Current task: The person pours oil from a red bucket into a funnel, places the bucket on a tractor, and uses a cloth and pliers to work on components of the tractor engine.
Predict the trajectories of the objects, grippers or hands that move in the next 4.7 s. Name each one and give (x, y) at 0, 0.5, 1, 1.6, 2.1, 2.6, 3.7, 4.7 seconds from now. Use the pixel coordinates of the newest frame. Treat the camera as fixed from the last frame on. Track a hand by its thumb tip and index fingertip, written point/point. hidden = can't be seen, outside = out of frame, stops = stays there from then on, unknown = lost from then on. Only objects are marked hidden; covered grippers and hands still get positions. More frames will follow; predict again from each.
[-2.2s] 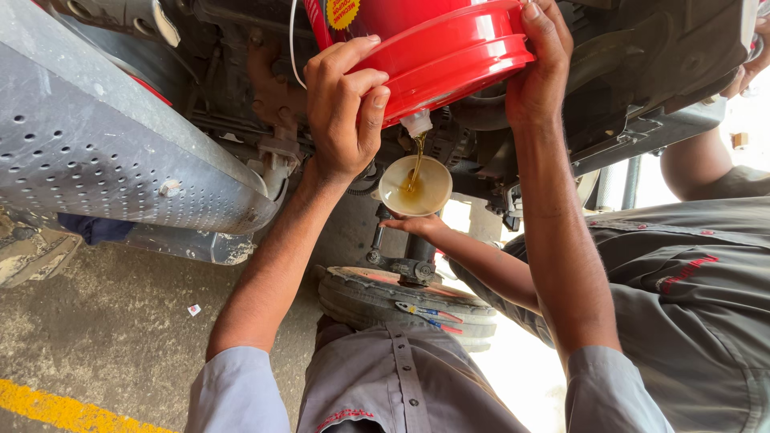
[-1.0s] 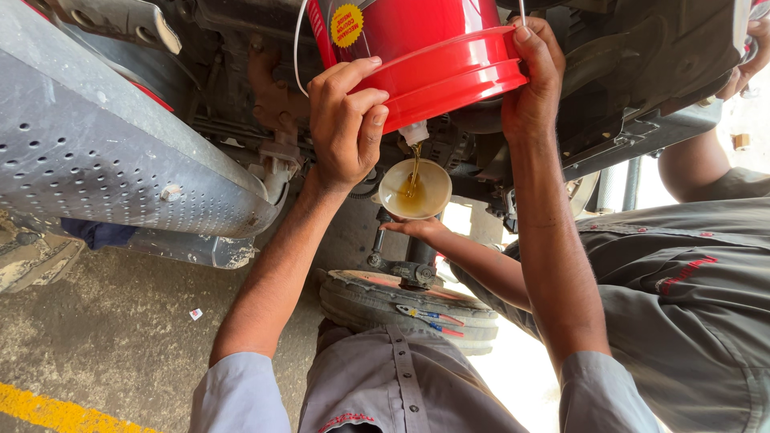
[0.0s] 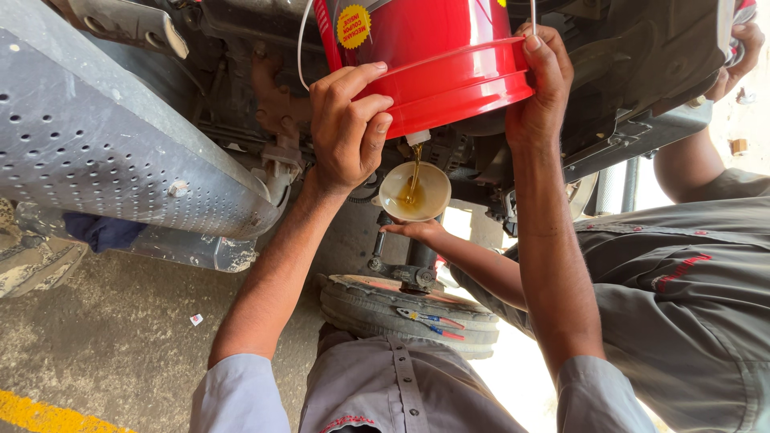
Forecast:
red engine oil bucket: (421, 52) (429, 53) (435, 55) (443, 67) (446, 74) (452, 82) (460, 87) (470, 105)
left hand: (387, 116)/(387, 99) (391, 114)/(386, 95) (305, 93)/(290, 59) (323, 93)/(313, 60) (332, 104)/(319, 63) (337, 116)/(344, 83) (345, 133)/(357, 104) (366, 170)/(361, 127)
right hand: (537, 41)/(524, 40) (546, 45)/(534, 41) (553, 46)/(539, 41) (567, 55)/(554, 50) (573, 69)/(561, 60) (581, 89)/(570, 78) (607, 109)/(567, 122) (601, 160)/(558, 173)

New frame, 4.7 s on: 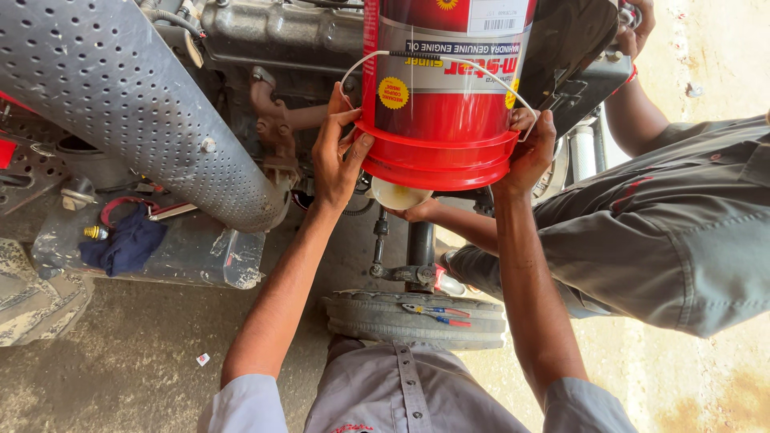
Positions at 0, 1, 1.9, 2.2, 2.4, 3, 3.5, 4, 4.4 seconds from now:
red engine oil bucket: (443, 82) (431, 74) (434, 88) (434, 90) (436, 90) (432, 78) (427, 79) (420, 106) (417, 116)
left hand: (367, 136)/(360, 111) (339, 136)/(349, 106) (340, 138)/(351, 98) (340, 138)/(352, 98) (340, 137)/(351, 94) (336, 141)/(347, 98) (338, 142)/(339, 98) stops
right hand: (552, 116)/(521, 132) (478, 151)/(504, 106) (495, 152)/(510, 109) (496, 153)/(512, 109) (498, 155)/(513, 109) (500, 146)/(506, 103) (494, 148)/(496, 114) (483, 155)/(483, 124) (475, 168)/(482, 133)

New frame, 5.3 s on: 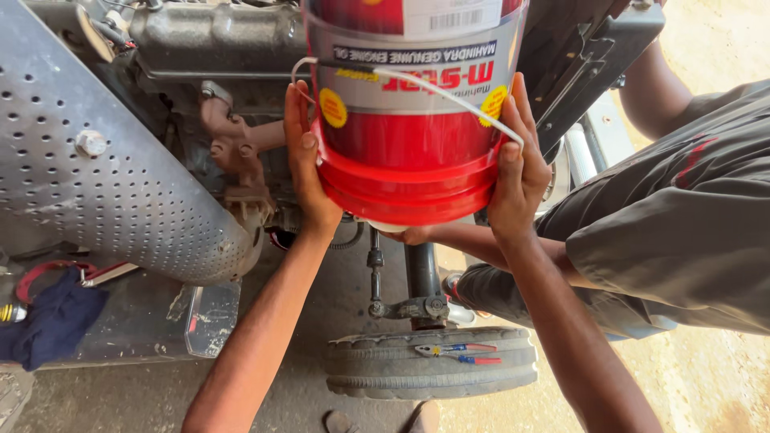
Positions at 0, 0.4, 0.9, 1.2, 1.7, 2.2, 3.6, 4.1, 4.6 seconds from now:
red engine oil bucket: (411, 94) (417, 79) (412, 80) (414, 85) (413, 67) (420, 83) (419, 79) (427, 80) (425, 71)
left hand: (311, 135)/(293, 82) (311, 123)/(297, 83) (294, 94)/(324, 106) (294, 105)/(320, 120) (295, 100)/(321, 116) (301, 85)/(322, 110) stops
right hand: (513, 144)/(510, 94) (520, 129)/(507, 89) (516, 130)/(502, 91) (511, 149)/(508, 104) (514, 137)/(510, 97) (524, 122)/(512, 82) (523, 130)/(510, 90) (532, 133)/(520, 96) (530, 133)/(517, 95)

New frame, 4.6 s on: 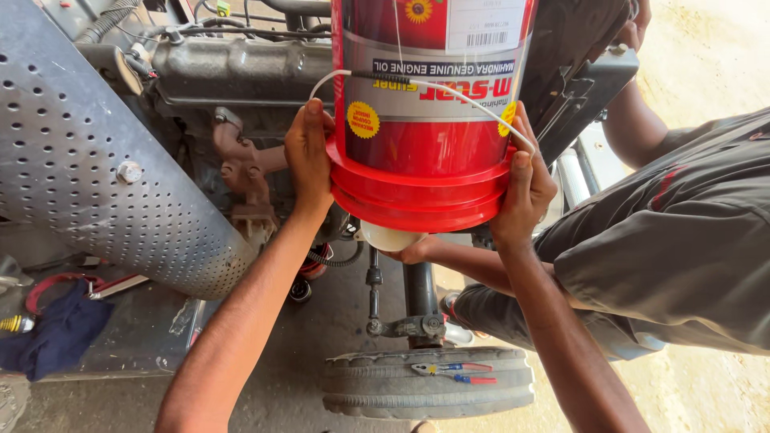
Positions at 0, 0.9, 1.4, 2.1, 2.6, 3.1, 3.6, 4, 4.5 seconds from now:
red engine oil bucket: (427, 96) (431, 116) (442, 107) (432, 121) (430, 122) (425, 130) (445, 138) (429, 123) (429, 129)
left hand: (309, 106)/(331, 131) (315, 101)/(339, 120) (324, 109)/(339, 129) (322, 119)/(336, 139) (324, 107)/(345, 125) (336, 147)/(343, 122) (340, 168)/(337, 133) (330, 157)/(335, 137) (314, 126)/(349, 134)
right hand: (524, 154)/(512, 119) (508, 175)/(511, 136) (522, 180)/(515, 149) (515, 181)/(505, 150) (502, 177)/(512, 134) (503, 163)/(487, 138) (517, 188)/(495, 179) (500, 166)/(477, 160) (519, 149)/(495, 139)

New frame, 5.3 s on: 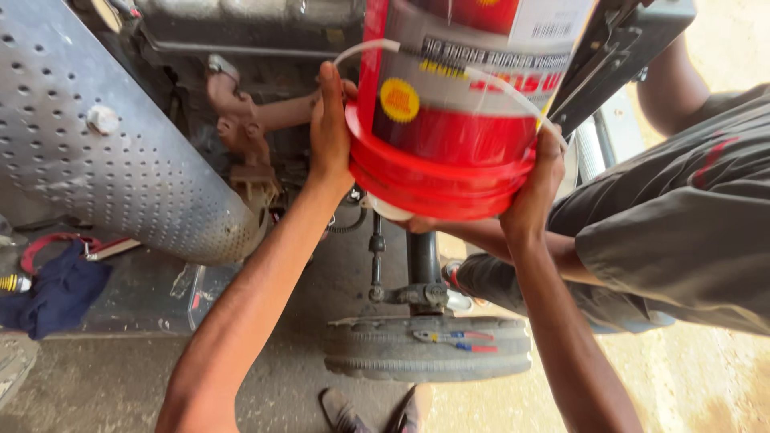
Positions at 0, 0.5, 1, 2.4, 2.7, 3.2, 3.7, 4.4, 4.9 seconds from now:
red engine oil bucket: (462, 87) (446, 88) (438, 121) (446, 114) (441, 124) (424, 110) (415, 130) (411, 105) (423, 112)
left hand: (322, 79)/(353, 101) (321, 72)/(350, 97) (314, 100)/(347, 114) (307, 136)/(342, 143) (305, 132)/(338, 137) (301, 102)/(337, 118) (300, 116)/(324, 115) (293, 101)/(325, 112) (296, 98)/(330, 109)
right hand: (557, 140)/(527, 127) (546, 119)/(515, 104) (507, 195)/(516, 150) (492, 192)/(498, 174) (500, 196)/(497, 173) (515, 133)/(501, 131) (510, 169)/(509, 139) (510, 121)/(503, 108) (522, 135)/(514, 118)

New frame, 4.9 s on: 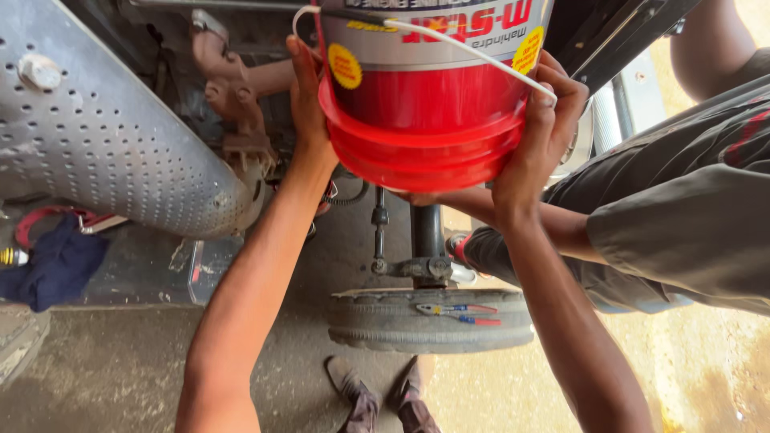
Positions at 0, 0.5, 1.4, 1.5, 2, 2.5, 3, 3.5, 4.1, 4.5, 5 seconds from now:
red engine oil bucket: (431, 72) (448, 39) (469, 45) (482, 67) (473, 48) (482, 48) (462, 43) (461, 34) (529, 63) (588, 111) outside
left hand: (288, 54)/(327, 69) (311, 8)/(352, 31) (295, 59)/(337, 79) (297, 70)/(342, 75) (295, 52)/(335, 70) (299, 52)/(339, 75) (293, 46)/(335, 69) (290, 36)/(327, 60) (365, 28)/(386, 53) outside outside/(371, 355)
right hand: (544, 101)/(536, 82) (543, 113)/(540, 96) (554, 152)/(542, 122) (546, 160)/(536, 129) (556, 135)/(539, 117) (552, 139)/(541, 116) (548, 117)/(540, 105) (513, 114)/(531, 89) (526, 192)/(529, 170) (487, 252)/(477, 216) outside/(488, 416)

